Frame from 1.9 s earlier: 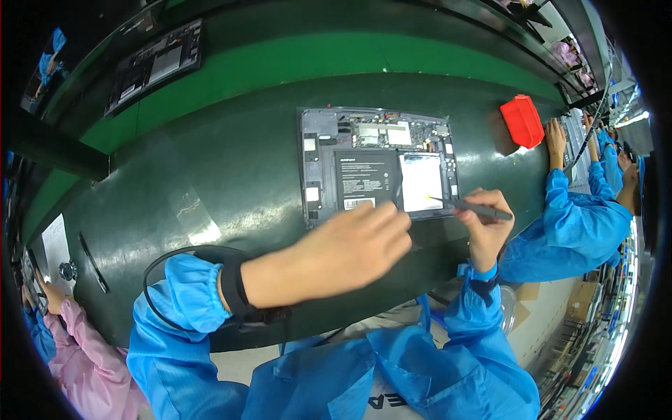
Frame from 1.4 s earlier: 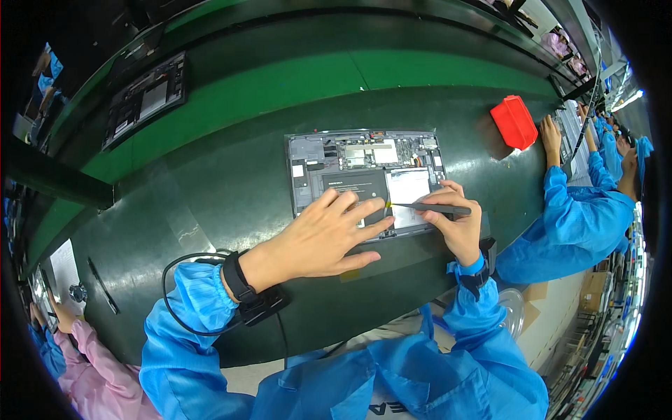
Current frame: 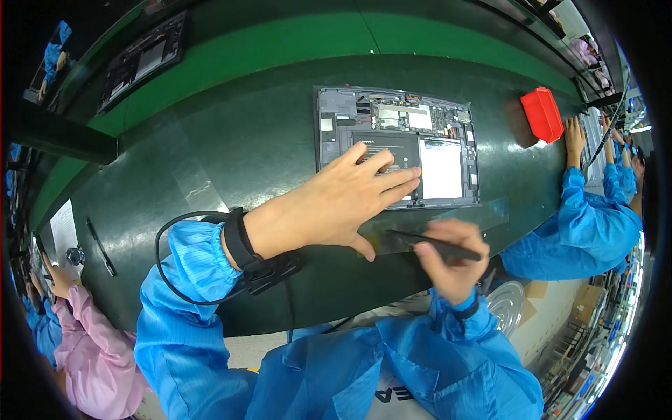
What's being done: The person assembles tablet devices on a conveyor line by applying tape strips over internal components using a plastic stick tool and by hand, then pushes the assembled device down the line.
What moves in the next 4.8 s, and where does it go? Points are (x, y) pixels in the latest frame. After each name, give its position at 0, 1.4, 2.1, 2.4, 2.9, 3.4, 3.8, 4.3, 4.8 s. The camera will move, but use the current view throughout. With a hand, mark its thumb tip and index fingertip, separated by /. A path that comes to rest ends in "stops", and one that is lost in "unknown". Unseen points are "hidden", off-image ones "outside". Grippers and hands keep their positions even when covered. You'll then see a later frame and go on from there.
open tablet chassis: (397, 147) (397, 147) (397, 147) (397, 147) (378, 159) (356, 73) (312, 11) stops
black tweezers: (436, 245) (450, 99) (466, 90) (469, 97) (446, 104) (474, 96) (493, 92) (521, 85) (477, 36)
yellow tape strip: (382, 233) (441, 142) hidden hidden hidden hidden hidden hidden hidden
left hand: (365, 250)/(413, 180) (434, 178)/(451, 152) (434, 171)/(452, 144) (440, 133)/(446, 112) (313, 164)/(298, 133) (297, 36)/(293, 21) (362, 51)/(369, 44) (410, 232)/(425, 222) (475, 308)/(489, 271)
right hand: (415, 244)/(429, 228) (452, 99)/(452, 87) (465, 92)/(470, 82) (468, 104)/(470, 92) (448, 122)/(446, 112) (467, 92)/(462, 86) (497, 92)/(486, 85) (526, 82)/(521, 80) (480, 41)/(482, 36)

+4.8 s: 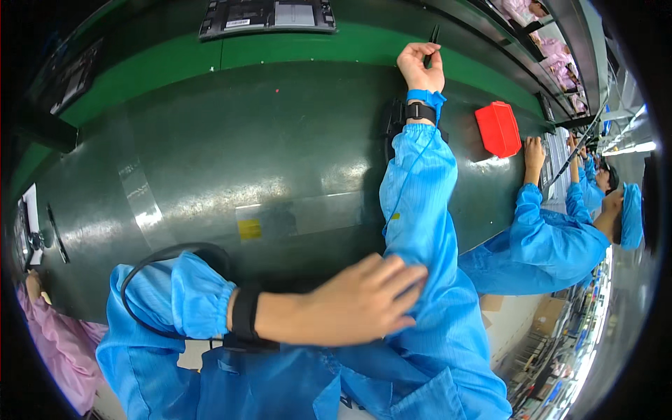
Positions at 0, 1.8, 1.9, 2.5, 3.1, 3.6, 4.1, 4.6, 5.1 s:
yellow tape strip: (396, 216) hidden hidden hidden hidden hidden hidden hidden (381, 208)
left hand: (400, 324)/(415, 286) (389, 231)/(392, 220) (390, 232)/(392, 221) (387, 231)/(393, 220) (390, 230)/(390, 217) (383, 220)/(387, 213) (377, 220)/(386, 210) (364, 234)/(369, 226) (373, 204)/(373, 199)

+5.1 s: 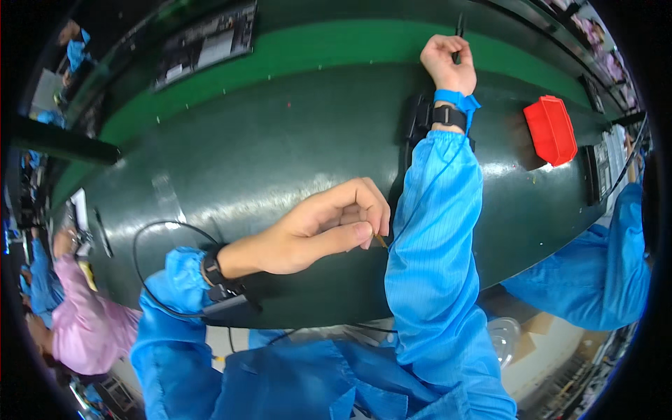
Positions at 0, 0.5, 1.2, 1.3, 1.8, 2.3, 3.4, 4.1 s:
black tweezers: (459, 38) (442, 40) (444, 41) (443, 43) (439, 48) (426, 38) (503, 60) (442, 36)
yellow tape strip: (380, 240) (390, 233) (392, 233) (397, 220) hidden hidden hidden hidden
left hand: (368, 236)/(371, 230) (402, 252)/(385, 215) (394, 251)/(385, 232) (395, 234)/(389, 220) (385, 213)/(390, 203) (383, 173)/(391, 166) (552, 108)/(549, 109) (474, 144)/(489, 149)
right hand: (462, 43)/(464, 47) (449, 47)/(445, 43) (449, 48)/(445, 44) (449, 49)/(445, 46) (444, 50)/(441, 45) (432, 44)/(429, 42) (514, 96)/(523, 97) (440, 59)/(442, 57)

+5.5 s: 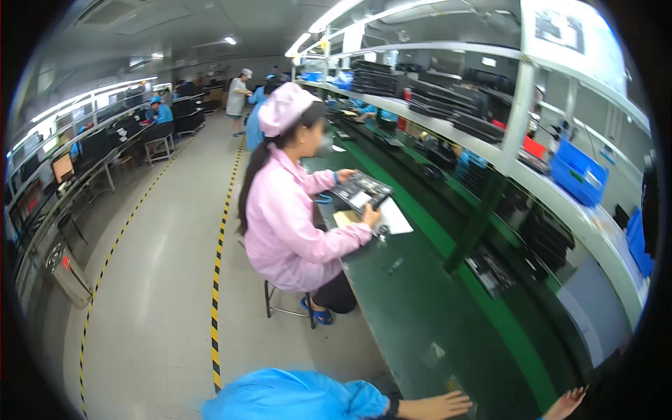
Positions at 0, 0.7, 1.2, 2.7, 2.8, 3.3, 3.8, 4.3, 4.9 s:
black tweezers: hidden hidden (513, 401) (541, 406) (539, 398) (535, 396) (539, 397) hidden hidden
left hand: outside/(468, 409) outside/(471, 411) outside/(458, 406) (515, 399)/(509, 400) (511, 400)/(506, 400) (521, 403)/(516, 400) (513, 396)/(510, 396) (492, 335)/(490, 333) (439, 319)/(439, 301)
right hand: (583, 393)/(585, 386) (532, 405)/(531, 405) (510, 399)/(514, 396) (545, 401)/(543, 404) (542, 393)/(540, 396) (540, 388)/(538, 394) (540, 390)/(533, 395) outside outside

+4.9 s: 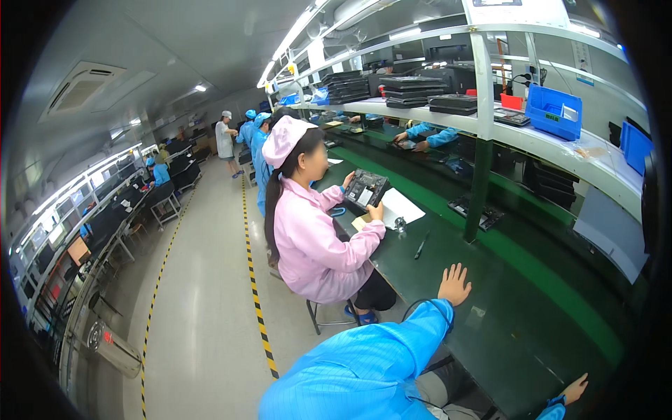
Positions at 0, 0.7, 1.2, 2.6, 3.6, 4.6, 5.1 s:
black tweezers: hidden hidden hidden hidden (571, 391) (581, 332) (585, 329)
left hand: (469, 284)/(464, 268) (460, 281)/(457, 266) (469, 290)/(477, 276) (466, 296)/(474, 284) (466, 294)/(472, 291) (539, 331)/(545, 326) (536, 331)/(541, 324)
right hand: (586, 373)/(587, 380) (583, 373)/(575, 382) (583, 368)/(578, 373) (577, 370)/(567, 379) (578, 383)/(571, 389) (582, 323)/(576, 330) (585, 321)/(579, 329)

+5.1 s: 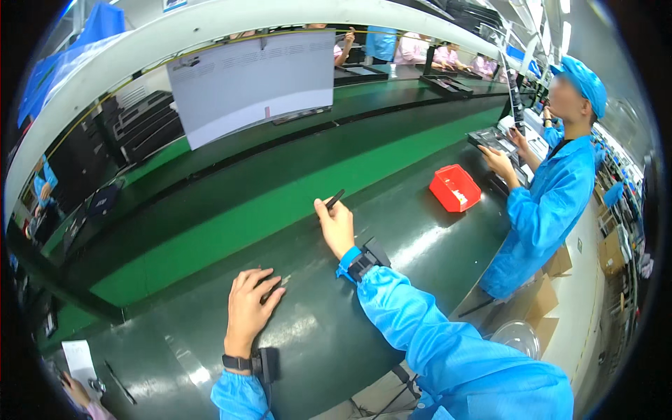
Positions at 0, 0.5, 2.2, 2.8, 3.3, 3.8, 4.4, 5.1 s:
black tweezers: (330, 204) (359, 195) (312, 259) (317, 258) (332, 237) (334, 217) (391, 181) (409, 186)
yellow tape strip: hidden hidden (290, 284) (291, 279) (314, 261) (323, 243) hidden hidden
open tablet chassis: (494, 142) (494, 142) (494, 142) (494, 142) (494, 142) (494, 142) (494, 142) (422, 123)
left hand: (283, 292)/(278, 280) (299, 307)/(296, 287) (304, 312)/(297, 283) (303, 312)/(295, 284) (297, 311)/(296, 292) (291, 307)/(292, 287) (341, 280)/(341, 275) (395, 133)/(387, 143)
right hand: (318, 201)/(321, 211) (345, 190)/(346, 202) (301, 267)/(307, 263) (301, 267)/(302, 261) (325, 241)/(325, 230) (329, 220)/(339, 199) (385, 181)/(396, 175) (405, 184)/(416, 179)

